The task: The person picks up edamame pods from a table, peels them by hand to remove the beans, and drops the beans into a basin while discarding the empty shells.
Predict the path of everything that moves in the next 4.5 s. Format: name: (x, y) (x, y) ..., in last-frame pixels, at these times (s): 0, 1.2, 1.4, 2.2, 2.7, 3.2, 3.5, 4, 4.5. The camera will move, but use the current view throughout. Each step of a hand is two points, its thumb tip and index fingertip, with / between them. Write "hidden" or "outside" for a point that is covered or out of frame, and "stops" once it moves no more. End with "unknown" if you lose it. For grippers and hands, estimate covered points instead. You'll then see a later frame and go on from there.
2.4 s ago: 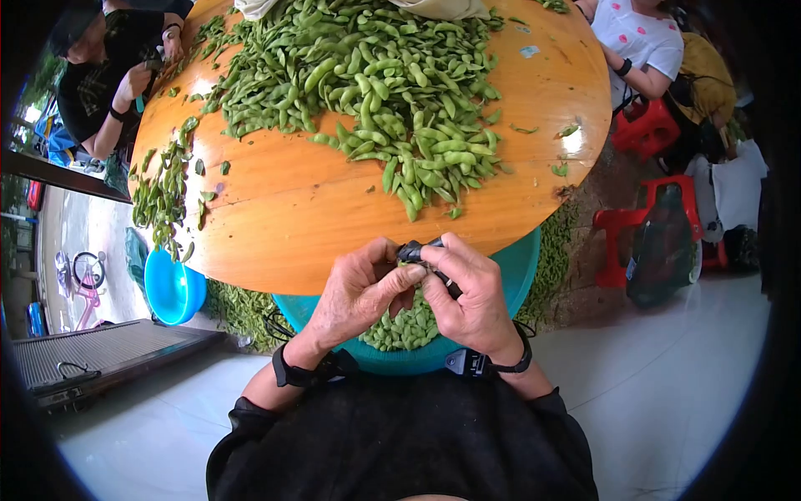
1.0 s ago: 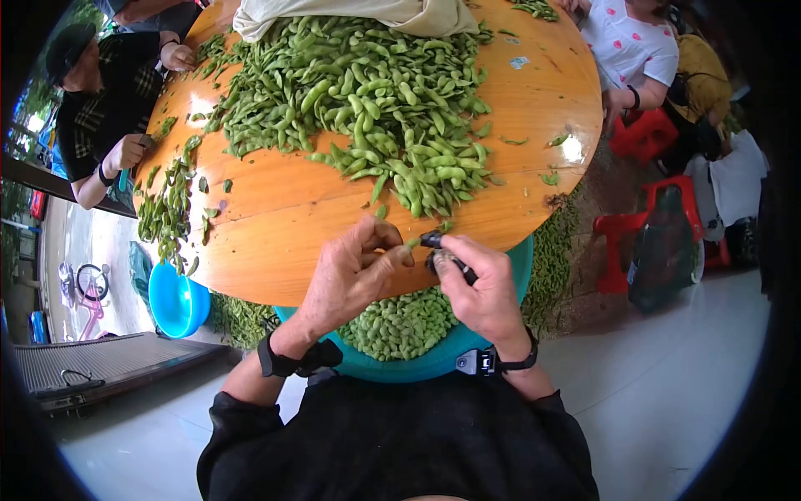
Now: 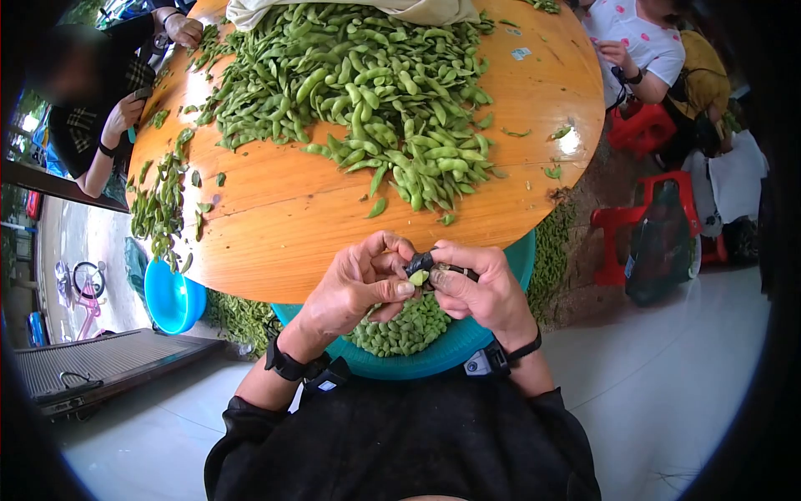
black taped peeling tool: (433, 263) (445, 257) (447, 259) (431, 261) (580, 271) (508, 237) (479, 227) (492, 233) (441, 253)
green edamame pod: (418, 277) (431, 252) (432, 263) (411, 252) (563, 270) hidden hidden hidden hidden
small flat edamame pod: (377, 208) (377, 208) (377, 208) (377, 208) (377, 208) (370, 207) (356, 201) (334, 192) (334, 192)
green edamame pod: hidden hidden hidden hidden hidden hidden hidden (448, 230) (421, 258)
left hand: (414, 285)/(411, 259) (421, 267)/(416, 273) (418, 270)/(413, 278) (402, 260)/(412, 259) (400, 278)/(404, 258) (364, 212)/(366, 202) (375, 210)/(377, 188) (445, 233)/(442, 225) (418, 262)/(406, 237)
right hand: (438, 281)/(423, 273) (441, 268)/(424, 252) (444, 270)/(426, 258) (422, 270)/(420, 253) (578, 284)/(570, 269) (506, 244)/(503, 226) (478, 233)/(474, 214) (490, 240)/(486, 218) (436, 268)/(425, 245)

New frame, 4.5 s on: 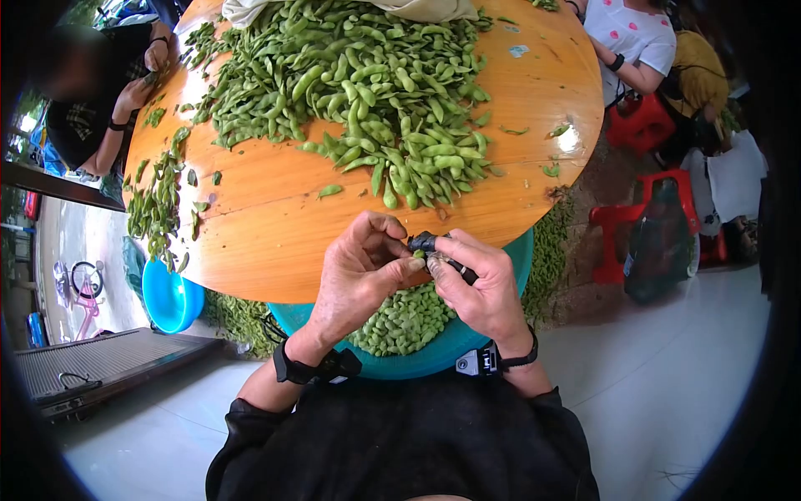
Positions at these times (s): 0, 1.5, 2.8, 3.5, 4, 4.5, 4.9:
black taped peeling tool: (438, 252) (429, 251) (440, 257) (440, 254) (436, 252) (460, 260) (608, 279)
green edamame pod: (418, 257) (410, 256) (421, 260) (423, 265) (419, 262) (427, 278) hidden
left hand: (415, 261)/(402, 236) (407, 256)/(413, 262) (409, 274)/(417, 264) (408, 260)/(411, 268) (414, 271)/(413, 260) (421, 284)/(419, 272) (422, 341)/(430, 302)
right hand: (433, 267)/(422, 243) (427, 259)/(421, 237) (435, 271)/(429, 250) (434, 272)/(425, 248) (433, 269)/(433, 233) (445, 274)/(446, 240) (598, 274)/(604, 265)

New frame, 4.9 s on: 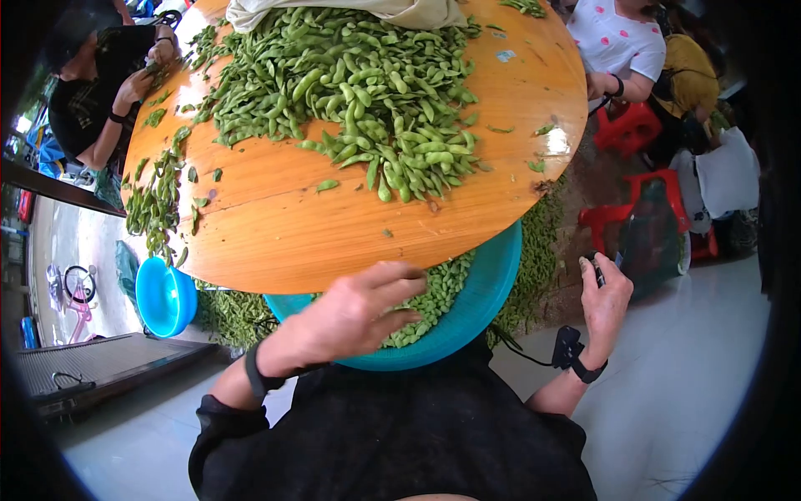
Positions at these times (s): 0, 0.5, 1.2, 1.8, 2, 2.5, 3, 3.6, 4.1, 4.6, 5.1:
black taped peeling tool: (596, 267) (574, 251) (568, 247) (568, 248) (558, 242) (422, 224) (422, 225) (422, 245) (402, 250) (564, 254) (423, 242)
small flat edamame pod: (327, 185) (327, 185) (253, 166) hidden hidden hidden hidden hidden hidden hidden hidden
green edamame pod: hidden hidden hidden hidden hidden (368, 215) (399, 222) (401, 247) (384, 264) hidden hidden
green edamame pod: hidden hidden hidden hidden hidden hidden hidden hidden (362, 227) (362, 231) (404, 247)
left hand: (418, 324)/(424, 286) (368, 292)/(350, 225) (322, 240)/(304, 181) (317, 155)/(331, 131) (346, 188)/(357, 170) (361, 230)/(357, 210) (390, 240)/(381, 227) (404, 256)/(395, 235) (382, 280)/(396, 238) (360, 234)/(355, 223) (397, 256)/(395, 251)
right hand: (586, 263)/(591, 254) (568, 247)/(571, 240) (563, 244)/(566, 235) (563, 247)/(564, 235) (552, 241)/(553, 231) (413, 238)/(403, 222) (416, 236)/(399, 223) (412, 256)/(401, 244) (401, 270)/(394, 255) (562, 255)/(558, 239) (417, 257)/(406, 240)

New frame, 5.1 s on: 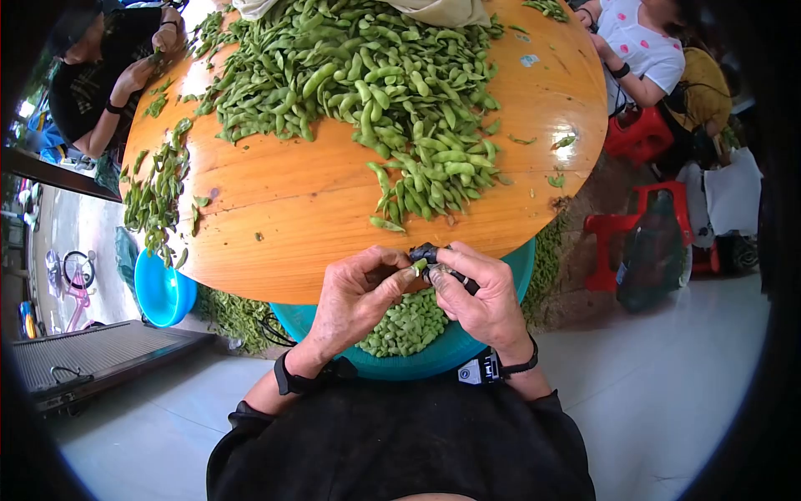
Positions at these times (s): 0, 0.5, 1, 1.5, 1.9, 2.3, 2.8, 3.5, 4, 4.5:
black taped peeling tool: (439, 262) (444, 264) (440, 259) (441, 259) (437, 261) (429, 265) (434, 274) (430, 273) (471, 267) (591, 278)
green edamame pod: (419, 266) (425, 271) (416, 270) (417, 260) (419, 254) (406, 267) (412, 268) (402, 268) (444, 270) hidden
left hand: (411, 274)/(409, 268) (413, 282)/(417, 277) (412, 273)/(419, 282) (399, 262)/(409, 261) (410, 261)/(413, 267) (395, 267)/(404, 265) (409, 281)/(398, 273) (406, 275)/(406, 287) (415, 309)/(426, 302) (370, 232)/(376, 212)
right hand: (433, 277)/(422, 258) (438, 280)/(427, 264) (435, 270)/(422, 260) (432, 277)/(419, 255) (427, 278)/(419, 254) (426, 281)/(420, 262) (424, 289)/(420, 271) (425, 283)/(426, 266) (464, 279)/(453, 268) (584, 280)/(586, 267)

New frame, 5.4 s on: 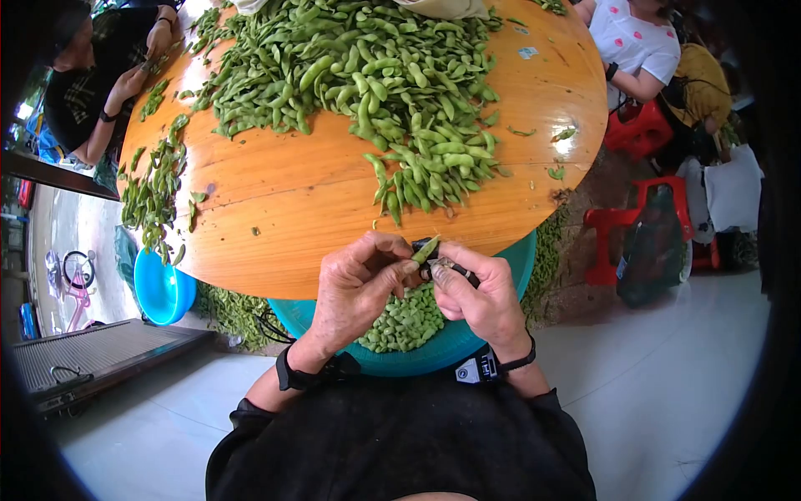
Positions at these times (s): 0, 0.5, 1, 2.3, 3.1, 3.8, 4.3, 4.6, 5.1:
black taped peeling tool: (442, 259) (441, 260) (430, 265) (605, 278) (445, 238) (434, 240) (432, 239) (445, 242) (474, 229)
green edamame pod: hidden hidden hidden hidden (409, 228) (411, 241) (429, 244) (430, 246) (455, 231)
left hand: (408, 266)/(405, 255) (407, 269)/(411, 244) (401, 276)/(409, 242) (401, 259)/(406, 243) (402, 245)/(389, 239) (405, 250)/(391, 242) (426, 243)/(404, 235) (418, 255)/(414, 235) (429, 245)/(434, 230)
right hand: (436, 274)/(419, 253) (436, 275)/(425, 263) (426, 273)/(425, 253) (601, 280)/(604, 266) (438, 248)/(433, 230) (425, 252)/(415, 232) (435, 250)/(427, 231) (449, 250)/(440, 232) (472, 237)/(468, 216)

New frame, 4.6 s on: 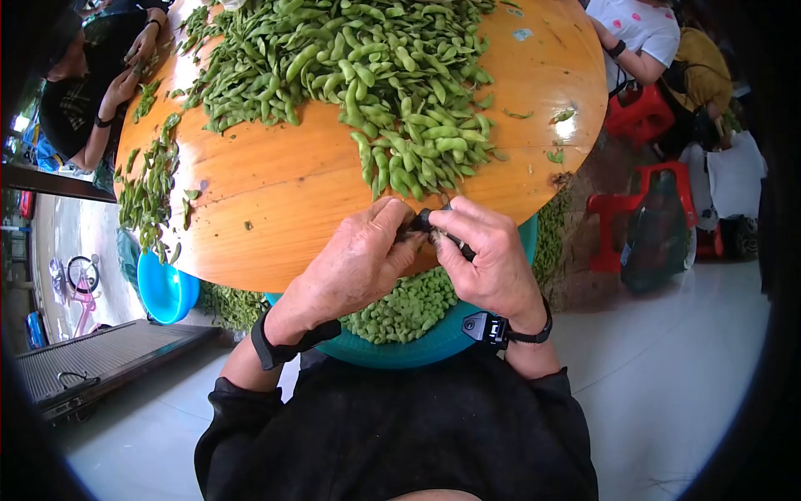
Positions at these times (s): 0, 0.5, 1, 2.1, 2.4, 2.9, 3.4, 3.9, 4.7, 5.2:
black taped peeling tool: (438, 229) (468, 215) (476, 237) (545, 251) (473, 231) (443, 235) (439, 242) (429, 242) (432, 233) (441, 234)
green edamame pod: (423, 234) (448, 218) (460, 245) hidden hidden hidden hidden hidden hidden hidden
green edamame pod: hidden hidden hidden hidden (380, 198) (419, 226) (418, 250) (406, 237) (412, 237) (413, 230)
left hand: (411, 244)/(406, 223) (422, 233)/(427, 217) (457, 249)/(439, 245) (346, 159)/(362, 142) (370, 199)/(378, 184) (410, 243)/(405, 241) (397, 250)/(399, 258) (413, 255)/(405, 243) (400, 231)/(418, 242) (411, 242)/(414, 244)
right hand: (443, 238)/(432, 219) (466, 224)/(461, 201) (471, 253)/(463, 239) (544, 257)/(540, 242) (471, 242)/(460, 222) (432, 250)/(419, 229) (443, 257)/(420, 241) (419, 256)/(417, 240) (431, 250)/(428, 227) (428, 242)/(430, 228)

